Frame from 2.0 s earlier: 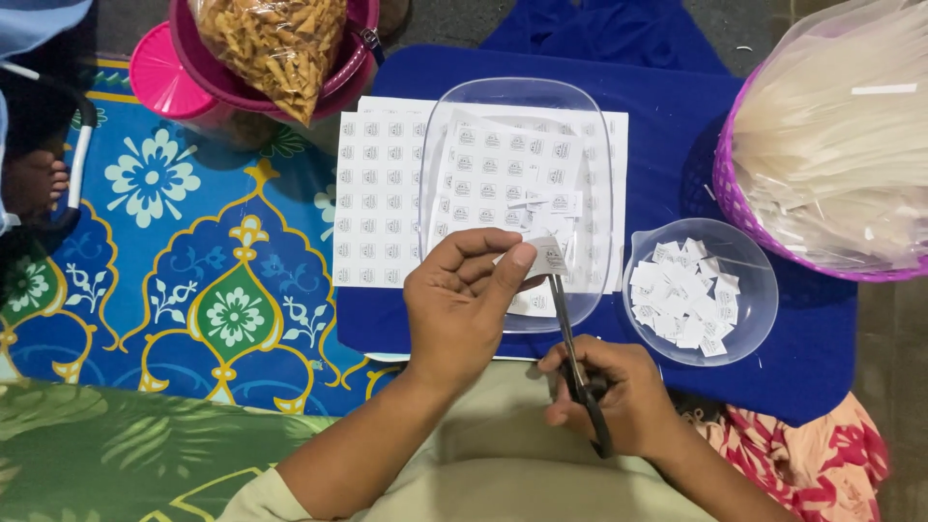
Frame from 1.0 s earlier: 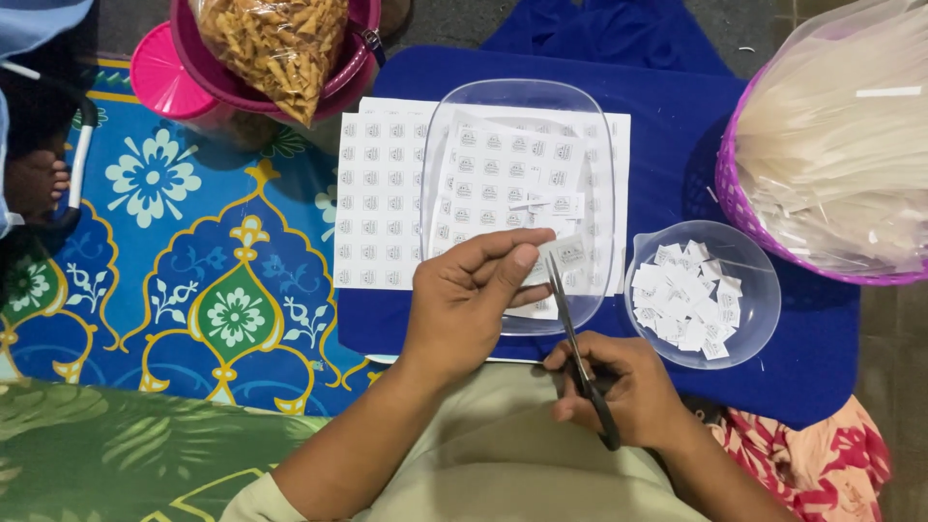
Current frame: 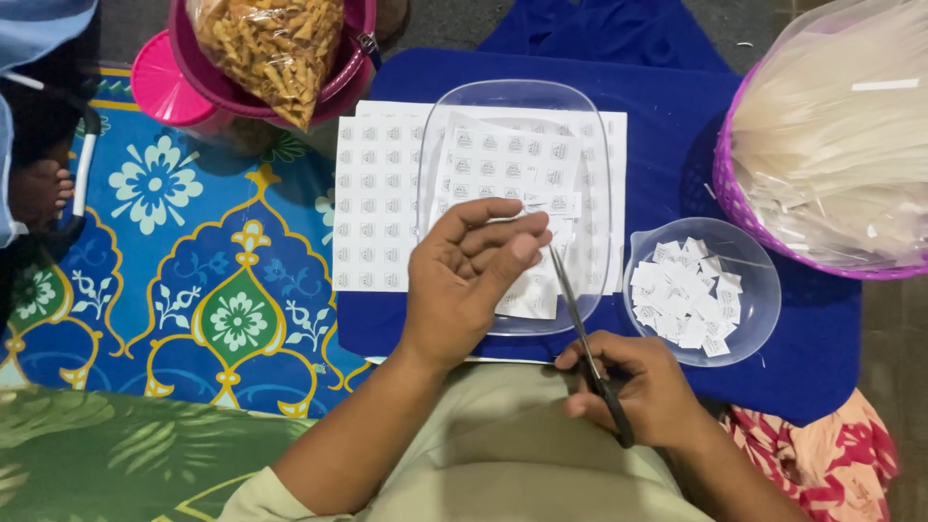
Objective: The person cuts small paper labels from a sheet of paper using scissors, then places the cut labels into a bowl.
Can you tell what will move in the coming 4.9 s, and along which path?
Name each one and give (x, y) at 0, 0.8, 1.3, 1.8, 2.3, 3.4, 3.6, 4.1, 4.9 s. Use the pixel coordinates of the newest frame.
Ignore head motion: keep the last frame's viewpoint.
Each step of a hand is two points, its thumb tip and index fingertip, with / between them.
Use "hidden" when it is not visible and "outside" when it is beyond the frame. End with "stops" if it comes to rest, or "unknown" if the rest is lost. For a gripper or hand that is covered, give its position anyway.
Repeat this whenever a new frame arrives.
black-handled scissors: (590, 357) (678, 346) (652, 347) (697, 362) (709, 372) (647, 359) (643, 356) (639, 357) (634, 355)
small white paper label strip: (555, 236) (555, 236) (558, 228) (650, 251) (679, 272) (590, 269) (585, 268) (586, 273) (587, 280)
left hand: (531, 254)/(518, 218) (564, 253)/(534, 224) (557, 241)/(545, 240) (648, 262)/(630, 226) (684, 291)/(664, 248) (589, 290)/(560, 249) (583, 288)/(554, 249) (583, 292)/(554, 256) (587, 299)/(559, 261)
right hand: (561, 410)/(564, 371) (630, 403)/(632, 353) (619, 399)/(625, 357) (661, 420)/(655, 365) (683, 439)/(672, 395) (629, 420)/(621, 382) (625, 417)/(621, 382) (626, 434)/(617, 385) (618, 426)/(614, 385)

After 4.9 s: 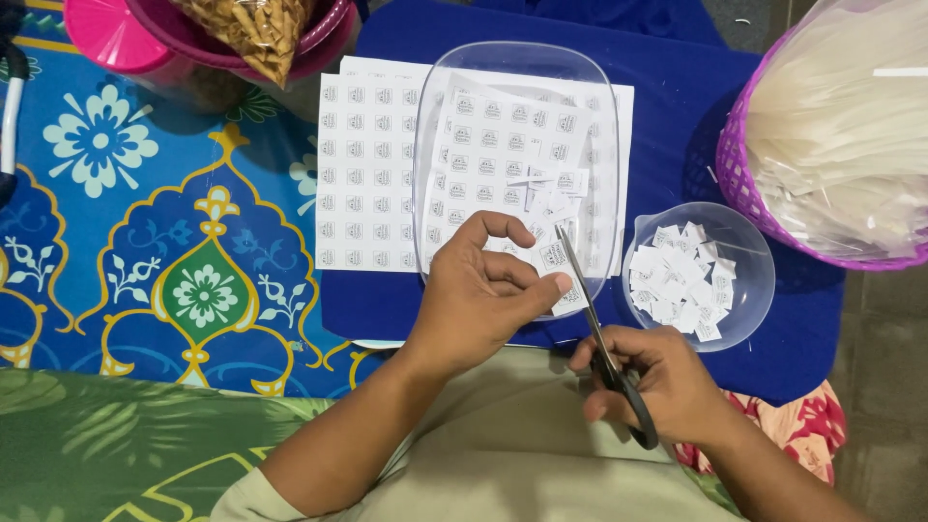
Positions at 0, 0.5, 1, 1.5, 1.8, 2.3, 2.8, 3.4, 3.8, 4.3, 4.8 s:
black-handled scissors: (602, 345) (605, 330) (627, 265) (638, 249) (616, 270) (656, 255) (588, 329) (585, 319) (585, 317) (581, 312) (622, 334)
small white paper label strip: (557, 265) (544, 254) (562, 262) (573, 263) (588, 283) (568, 247) (550, 220) (553, 229) (555, 238) (536, 230) (560, 244)
left hand: (556, 287)/(528, 243) (544, 272)/(543, 231) (565, 276)/(551, 268) (567, 277)/(555, 256) (568, 292)/(574, 275) (561, 257)/(554, 247) (534, 232)/(529, 227) (536, 236)/(531, 235) (543, 245)/(537, 242) (527, 229)/(515, 226) (547, 251)/(544, 232)
right hand: (582, 419)/(579, 375) (575, 374)/(576, 353) (584, 292)/(586, 287) (594, 286)/(597, 283) (601, 307)/(609, 300) (605, 317)/(617, 276) (556, 409)/(553, 344) (552, 397)/(559, 350) (555, 396)/(563, 344) (552, 388)/(558, 344) (605, 412)/(594, 359)

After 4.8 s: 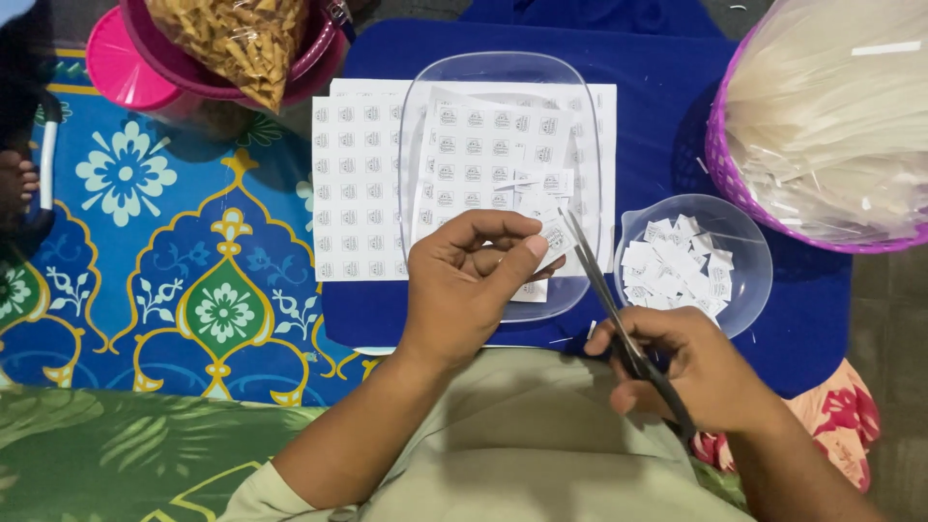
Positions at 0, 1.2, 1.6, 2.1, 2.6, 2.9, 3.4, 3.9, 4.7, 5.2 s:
black-handled scissors: (621, 331) (638, 351) (670, 371) (706, 381) (705, 383) (671, 376) (593, 350) (718, 322) (694, 325) (676, 329)
small white paper label strip: (548, 244) (561, 245) (623, 267) (674, 291) (666, 281) (619, 276) (513, 269) hidden hidden hidden
left hand: (535, 251)/(532, 233) (542, 256)/(534, 223) (601, 272)/(583, 226) (671, 287)/(646, 240) (658, 278)/(642, 233) (607, 276)/(593, 219) (501, 271)/(482, 213) (646, 325)/(672, 229) (507, 202)/(498, 203) (528, 207)/(520, 174)
right hand: (605, 409)/(595, 357) (621, 431)/(613, 379) (655, 437)/(651, 396) (682, 441)/(690, 410) (686, 447)/(687, 408) (648, 433)/(651, 398) (584, 413)/(591, 389) (670, 366)/(678, 335) (649, 356)/(660, 331) (634, 360)/(643, 337)

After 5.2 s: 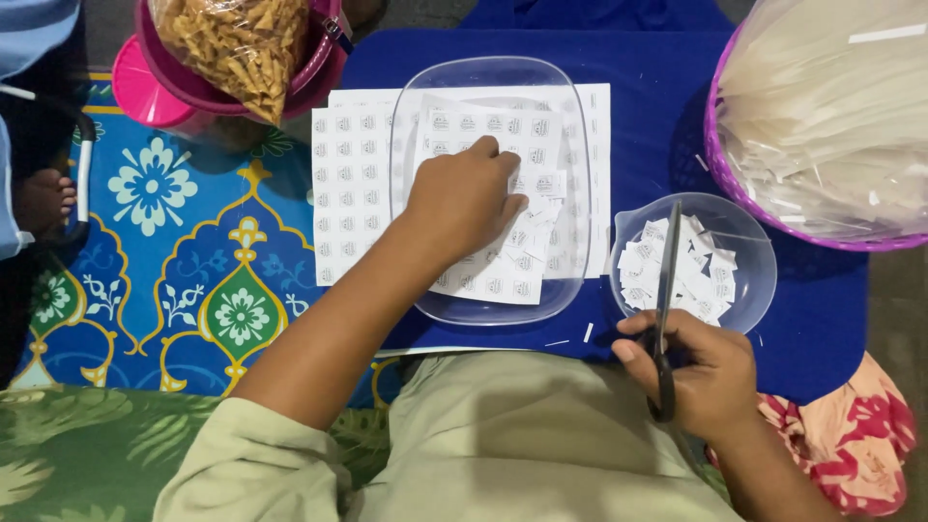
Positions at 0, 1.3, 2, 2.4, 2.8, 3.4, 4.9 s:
black-handled scissors: (664, 319) (596, 326) (629, 356) (608, 351) (604, 340) (609, 328) (560, 340)
small white paper label strip: hidden (523, 192) (536, 264) (526, 262) (518, 244) (508, 239) (513, 226)
left hand: (514, 198)/(505, 165) (517, 200)/(525, 196) (549, 270)/(549, 274) (542, 270)/(540, 275) (532, 256)/(530, 252) (509, 245)/(503, 221) (503, 220)/(497, 238)
right hand: (621, 352)/(631, 328) (560, 379)/(568, 340) (611, 433)/(602, 383) (590, 425)/(586, 382) (578, 400)/(580, 369) (578, 372)/(581, 346) (522, 414)/(531, 361)

